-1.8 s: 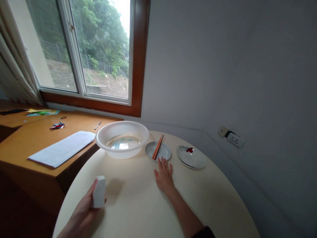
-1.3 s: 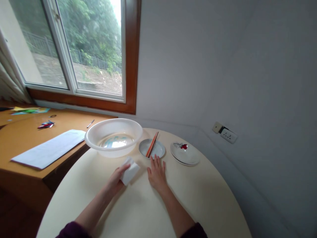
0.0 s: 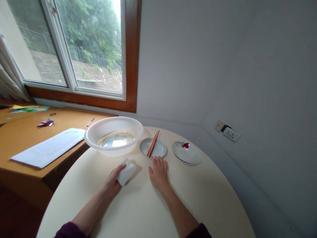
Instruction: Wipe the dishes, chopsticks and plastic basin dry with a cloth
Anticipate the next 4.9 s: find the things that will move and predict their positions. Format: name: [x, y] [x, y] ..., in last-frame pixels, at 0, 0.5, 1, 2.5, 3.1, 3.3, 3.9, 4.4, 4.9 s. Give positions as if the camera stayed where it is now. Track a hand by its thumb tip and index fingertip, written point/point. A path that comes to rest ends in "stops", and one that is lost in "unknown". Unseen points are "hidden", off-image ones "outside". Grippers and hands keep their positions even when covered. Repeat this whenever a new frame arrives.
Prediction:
pale blue patterned plate: [153, 148] [153, 148] [153, 153] [155, 176] stops
bunch of red and dark chopsticks: [153, 143] [153, 143] [153, 143] [153, 143] [153, 143] [153, 143] [151, 168] [151, 168] [155, 166]
right hand: [151, 167]/[151, 157] [152, 168]/[152, 157] [154, 177]/[152, 163] [163, 202]/[158, 194] [164, 192]/[161, 194] [160, 180]/[159, 185] [149, 168]/[155, 168] [151, 168]/[154, 169] [156, 166]/[157, 168]

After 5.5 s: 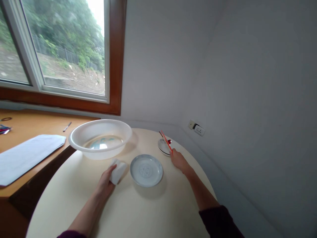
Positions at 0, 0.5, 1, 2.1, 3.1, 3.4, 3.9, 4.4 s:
white folded cloth: [118, 172] [117, 172] [117, 172] [117, 172] [117, 172] [117, 172] [98, 183] [99, 186]
pale blue patterned plate: [147, 171] [147, 171] [147, 171] [147, 171] [146, 168] [145, 164] [145, 195] [137, 206]
bunch of red and dark chopsticks: [168, 146] [181, 171] stops
left hand: [117, 165]/[119, 165] [117, 166]/[118, 163] [117, 166]/[117, 163] [117, 166]/[117, 163] [117, 165]/[117, 163] [116, 165]/[117, 163] [97, 177]/[97, 174] [96, 183]/[98, 179]
right hand: [170, 152]/[171, 154] [183, 174]/[184, 175] [184, 174]/[184, 174] [183, 171]/[182, 167] [148, 184]/[149, 184] [143, 179]/[145, 179] [128, 223]/[132, 223] [129, 193]/[129, 195]

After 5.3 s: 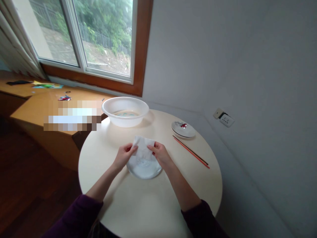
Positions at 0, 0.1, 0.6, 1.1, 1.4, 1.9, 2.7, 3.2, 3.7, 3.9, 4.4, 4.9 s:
white folded cloth: [144, 148] [147, 145] [145, 157] [148, 158] [147, 156] [150, 156] [147, 170] [141, 167] [139, 162] [140, 160] [149, 155] [150, 155]
pale blue patterned plate: [145, 163] [145, 163] [145, 160] [145, 161] [145, 161] [145, 161] [145, 161] [145, 160] [148, 164] [150, 167] [149, 168] [148, 165]
left hand: [139, 147]/[137, 151] [137, 145]/[135, 150] [136, 143]/[136, 145] [139, 140]/[139, 145] [140, 143]/[140, 146] [140, 143]/[140, 146] [140, 142]/[140, 145] [140, 142]/[140, 145] [143, 143]/[143, 148] [145, 144]/[144, 150] [146, 147]/[144, 151] [144, 146]/[144, 150]
right hand: [147, 146]/[146, 144] [151, 143]/[151, 141] [149, 154]/[146, 155] [157, 156]/[151, 156] [156, 156]/[148, 156] [157, 159]/[151, 161] [152, 166]/[151, 173] [145, 171]/[139, 176] [142, 171]/[134, 170] [144, 168]/[134, 165] [151, 162]/[145, 156] [155, 161]/[150, 155]

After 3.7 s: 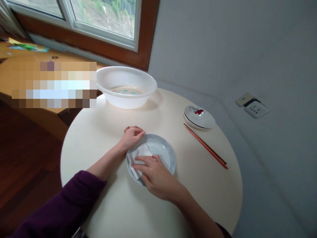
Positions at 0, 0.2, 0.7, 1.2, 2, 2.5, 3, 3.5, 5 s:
white folded cloth: [139, 159] [140, 156] [153, 148] [153, 148] [156, 152] [150, 156] [150, 175] [161, 151] [139, 163]
pale blue patterned plate: [151, 160] [154, 165] [152, 166] [151, 163] [151, 160] stops
left hand: [145, 132]/[145, 138] [148, 134]/[147, 141] [150, 138]/[147, 143] [147, 136]/[146, 141] [145, 134]/[145, 140] stops
right hand: [143, 172]/[131, 169] [145, 167]/[133, 162] [156, 158]/[148, 149] [160, 157]/[154, 148] [160, 159]/[155, 153] [153, 164]/[142, 157] [153, 173]/[150, 180] [159, 159]/[155, 161] [136, 172]/[140, 180]

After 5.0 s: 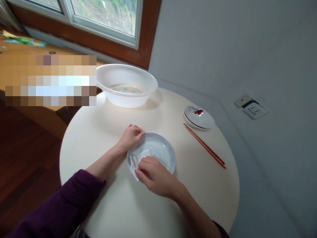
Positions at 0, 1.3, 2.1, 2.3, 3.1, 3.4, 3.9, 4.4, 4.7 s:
white folded cloth: [140, 162] [140, 170] [146, 153] [145, 152] [145, 151] [146, 150] [149, 146] [147, 150] [147, 151]
pale blue patterned plate: [151, 158] [147, 154] [157, 142] [158, 142] [153, 140] [155, 139] [162, 139] [156, 138] [156, 139]
left hand: [145, 132]/[145, 138] [141, 129]/[140, 134] [140, 130]/[136, 136] [142, 135]/[137, 139] [137, 127]/[135, 129] [140, 129]/[133, 137] [145, 138]/[139, 146] [139, 129]/[137, 137] [139, 127]/[136, 135]
right hand: [136, 172]/[141, 179] [136, 182]/[135, 174] [144, 157]/[142, 151] [144, 157]/[142, 150] [142, 159]/[140, 152] [144, 157]/[142, 150] [148, 153]/[147, 146] [145, 156]/[143, 149] [145, 157]/[143, 149]

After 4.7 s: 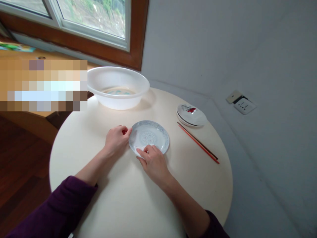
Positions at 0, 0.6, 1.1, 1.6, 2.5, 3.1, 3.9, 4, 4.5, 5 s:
white folded cloth: [141, 151] [142, 150] [140, 153] [139, 152] [141, 149] [143, 150] [143, 149] [141, 149] [149, 151] [153, 152]
left hand: [132, 128]/[129, 136] [133, 136]/[127, 143] [131, 131]/[128, 139] [129, 127]/[125, 139] [130, 132]/[127, 140] [132, 131]/[124, 141] [131, 130]/[123, 140] [133, 133]/[126, 142] [133, 131]/[128, 140] [131, 133]/[128, 138]
right hand: [139, 158]/[136, 150] [139, 156]/[137, 150] [138, 158]/[136, 152] [138, 157]/[136, 153] [139, 152]/[138, 149] [141, 152]/[139, 150] [141, 151]/[141, 148] [139, 151]/[139, 148] [148, 153]/[147, 152] [153, 157]/[150, 155]

